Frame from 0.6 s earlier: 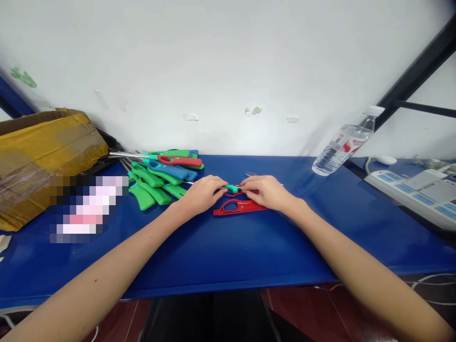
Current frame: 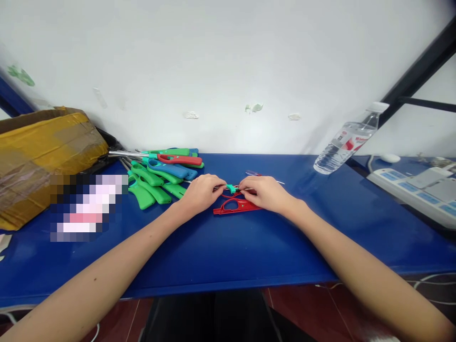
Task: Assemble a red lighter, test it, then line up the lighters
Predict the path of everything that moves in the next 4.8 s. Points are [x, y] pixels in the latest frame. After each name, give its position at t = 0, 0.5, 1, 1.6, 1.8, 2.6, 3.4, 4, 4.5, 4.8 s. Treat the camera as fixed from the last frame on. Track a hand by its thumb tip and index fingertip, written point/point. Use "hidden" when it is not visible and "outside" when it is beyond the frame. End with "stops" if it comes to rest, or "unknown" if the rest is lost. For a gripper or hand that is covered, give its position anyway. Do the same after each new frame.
right hand: [246, 191]/[240, 193] [245, 188]/[240, 190] [244, 186]/[239, 187] [244, 185]/[235, 185] [244, 185]/[233, 182] [245, 179]/[234, 180] [242, 185]/[234, 184] [242, 186]/[235, 188] stops

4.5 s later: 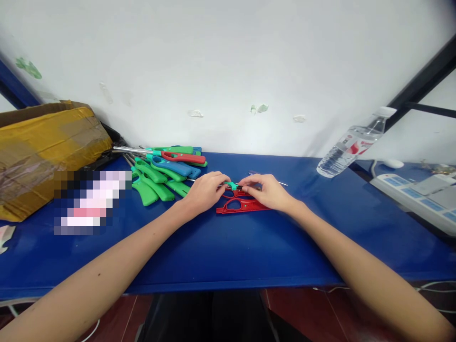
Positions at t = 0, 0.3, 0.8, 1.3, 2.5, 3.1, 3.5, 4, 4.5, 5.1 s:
left hand: [224, 185]/[231, 184] [224, 185]/[229, 185] [223, 187]/[231, 186] [222, 188]/[230, 187] [228, 190]/[231, 190] [231, 193]/[233, 189] [225, 191]/[233, 188] stops
right hand: [245, 188]/[237, 188] [245, 189]/[238, 189] [244, 188]/[238, 190] [243, 191]/[237, 192] [242, 192]/[236, 194] [242, 193]/[237, 196] [244, 193]/[240, 195] [236, 190]/[233, 188] stops

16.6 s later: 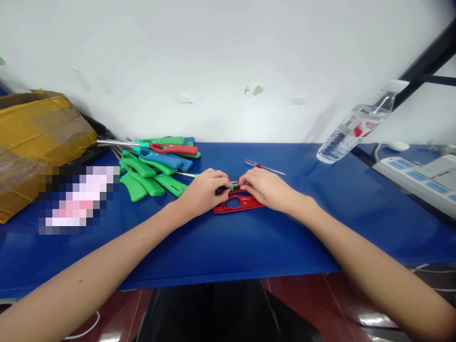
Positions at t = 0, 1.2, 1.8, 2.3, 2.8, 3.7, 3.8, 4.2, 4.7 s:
right hand: [243, 185]/[240, 189] [242, 188]/[239, 194] [252, 189]/[242, 195] [248, 187]/[237, 187] [250, 185]/[236, 186] [248, 183]/[242, 182] stops

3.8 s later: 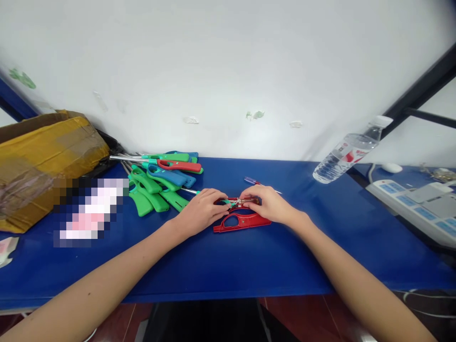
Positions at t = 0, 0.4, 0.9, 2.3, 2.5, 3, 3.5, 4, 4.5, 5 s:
open red lighter body with green trigger: [234, 203] [232, 202] [233, 203] [223, 201] [224, 201] [228, 200] [229, 200] [230, 200] stops
left hand: [228, 212]/[231, 208] [227, 209]/[232, 207] [227, 209]/[231, 207] [208, 195]/[215, 196] [209, 194]/[216, 195] [217, 195]/[225, 193] [216, 200]/[225, 197] [217, 200]/[227, 198] [219, 201]/[227, 201] [226, 197]/[231, 200]
right hand: [246, 202]/[240, 202] [244, 201]/[235, 201] [245, 201]/[236, 202] [235, 210]/[224, 206] [236, 209]/[226, 206] [241, 208]/[232, 205] [242, 207]/[233, 204] [242, 206]/[233, 204] [241, 208]/[234, 206] [242, 208]/[236, 206]

